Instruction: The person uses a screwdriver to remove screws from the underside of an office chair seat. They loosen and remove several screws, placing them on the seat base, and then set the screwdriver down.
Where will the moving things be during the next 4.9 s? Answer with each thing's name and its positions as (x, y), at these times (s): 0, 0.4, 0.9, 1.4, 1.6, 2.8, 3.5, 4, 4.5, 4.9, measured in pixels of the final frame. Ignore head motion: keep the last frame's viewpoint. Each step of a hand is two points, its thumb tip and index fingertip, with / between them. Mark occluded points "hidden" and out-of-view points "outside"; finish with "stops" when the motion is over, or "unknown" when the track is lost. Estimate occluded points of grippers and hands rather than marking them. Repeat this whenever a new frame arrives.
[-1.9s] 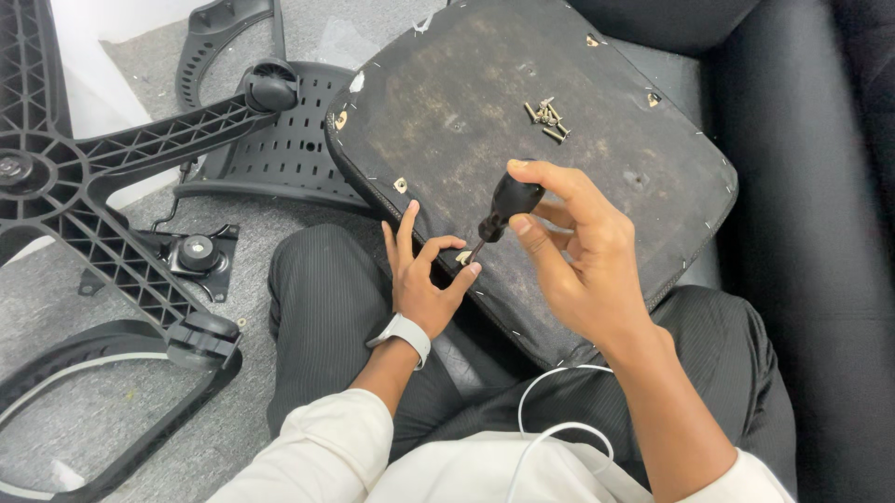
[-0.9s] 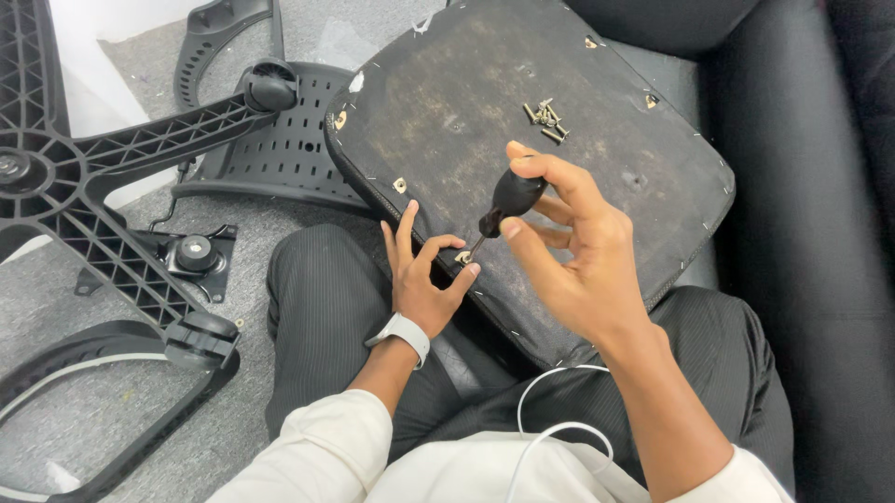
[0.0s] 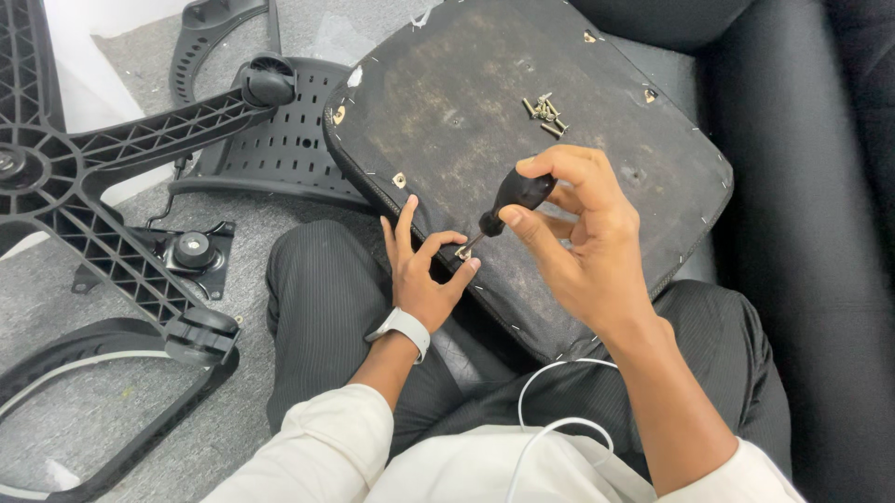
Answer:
black-handled screwdriver: (505, 208) (497, 207) (509, 208) (517, 208) (517, 211) (511, 217) (519, 220) (504, 218) (508, 214) (508, 212)
right hand: (509, 212)/(523, 167) (521, 211)/(506, 158) (521, 219)/(534, 172) (528, 213)/(549, 162) (527, 219)/(551, 171) (519, 222)/(556, 174) (527, 224)/(555, 199) (533, 222)/(522, 188) (524, 223)/(535, 178) (513, 224)/(526, 181)

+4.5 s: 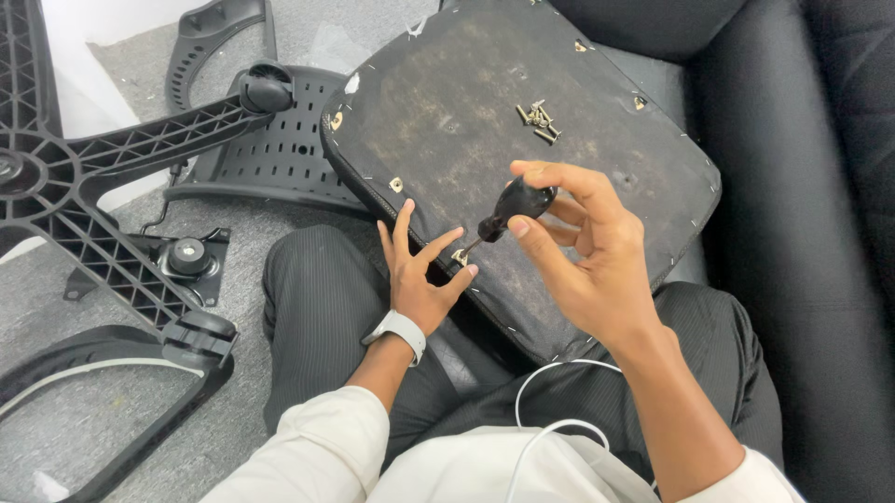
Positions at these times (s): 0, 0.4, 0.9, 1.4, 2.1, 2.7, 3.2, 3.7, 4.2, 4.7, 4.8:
right hand: (521, 225)/(531, 182) (510, 226)/(522, 184) (525, 229)/(525, 178) (526, 217)/(534, 167) (528, 227)/(536, 179) (531, 221)/(528, 169) (525, 223)/(548, 156) (520, 223)/(524, 179) (509, 226)/(522, 180) (523, 232)/(532, 183) (518, 222)/(533, 183)

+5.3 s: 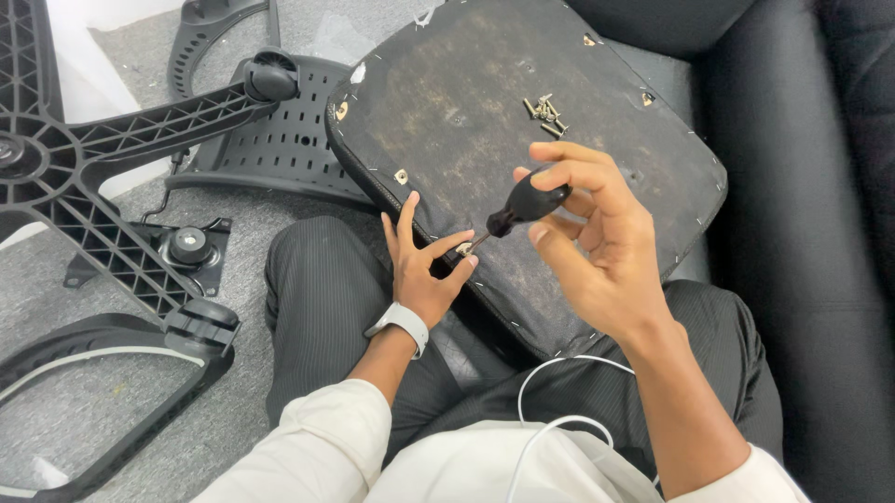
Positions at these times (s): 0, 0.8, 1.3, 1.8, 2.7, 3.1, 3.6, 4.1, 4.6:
black-handled screwdriver: (515, 211) (520, 211) (555, 203) (592, 226) (542, 200) (528, 204) (520, 204) (530, 196) (535, 197)
right hand: (539, 229)/(539, 186) (524, 224)/(544, 180) (574, 197)/(611, 159) (605, 191)/(637, 151) (554, 202)/(593, 157) (536, 209)/(563, 151) (496, 217)/(521, 161) (508, 222)/(536, 153) (536, 215)/(542, 154)

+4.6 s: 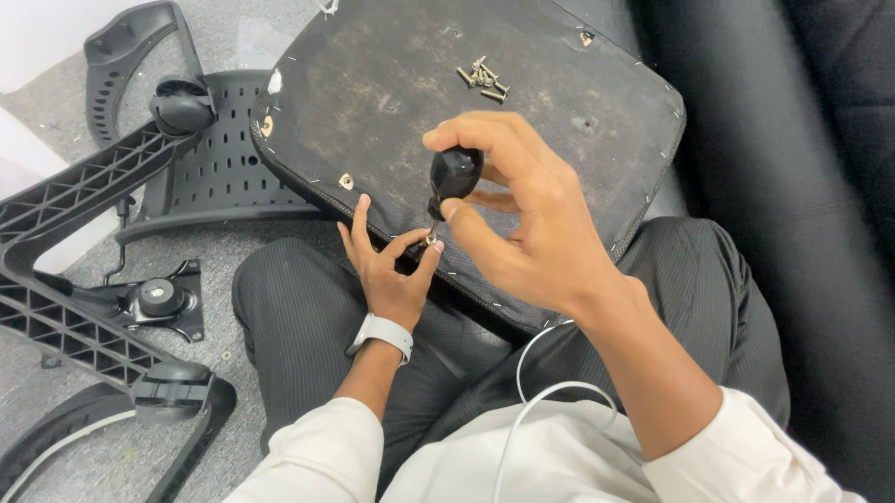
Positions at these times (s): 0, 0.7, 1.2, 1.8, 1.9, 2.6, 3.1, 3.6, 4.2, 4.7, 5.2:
black-handled screwdriver: (449, 186) (438, 201) (436, 193) (463, 179) (467, 180) (464, 183) (464, 182) (447, 186) (427, 202) (422, 204) (415, 208)
right hand: (459, 203)/(440, 140) (416, 221)/(408, 169) (445, 200)/(419, 152) (484, 185)/(482, 129) (476, 168)/(478, 114) (486, 178)/(479, 125) (466, 178)/(478, 134) (464, 181)/(444, 128) (427, 214)/(432, 185) (441, 204)/(393, 158) (439, 214)/(388, 167)

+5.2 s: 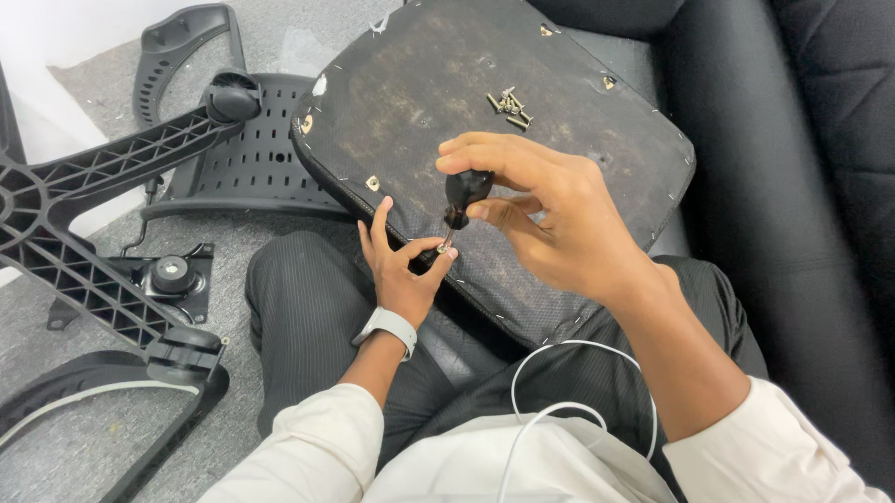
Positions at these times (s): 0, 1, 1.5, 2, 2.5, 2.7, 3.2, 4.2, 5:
right hand: (480, 209)/(446, 159) (471, 205)/(439, 148) (483, 202)/(438, 147) (495, 196)/(447, 131) (486, 202)/(456, 137) (473, 212)/(443, 141) (455, 208)/(439, 138) (475, 209)/(459, 150) (496, 206)/(476, 142)

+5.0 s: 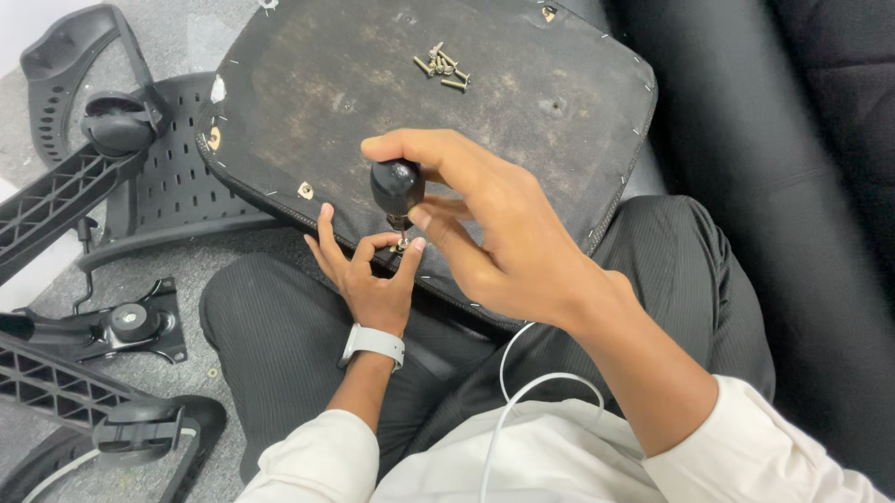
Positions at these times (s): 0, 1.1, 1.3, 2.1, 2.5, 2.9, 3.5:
black-handled screwdriver: (397, 196) (419, 193) (425, 202) (516, 162) (521, 215) stops
small metal screw: (401, 245) (404, 242) (405, 242) (396, 232) (402, 205) (414, 188) (435, 176)
left hand: (421, 246)/(400, 246) (422, 245)/(400, 246) (422, 244)/(399, 244) (413, 233)/(397, 238) (416, 213)/(403, 203) (429, 193)/(417, 188) (446, 185)/(433, 161)
right hand: (430, 209)/(377, 148) (415, 219)/(404, 154) (421, 226)/(398, 160) (566, 130)/(604, 88) (555, 160)/(576, 155) (530, 160)/(564, 151) (519, 144)/(566, 106)

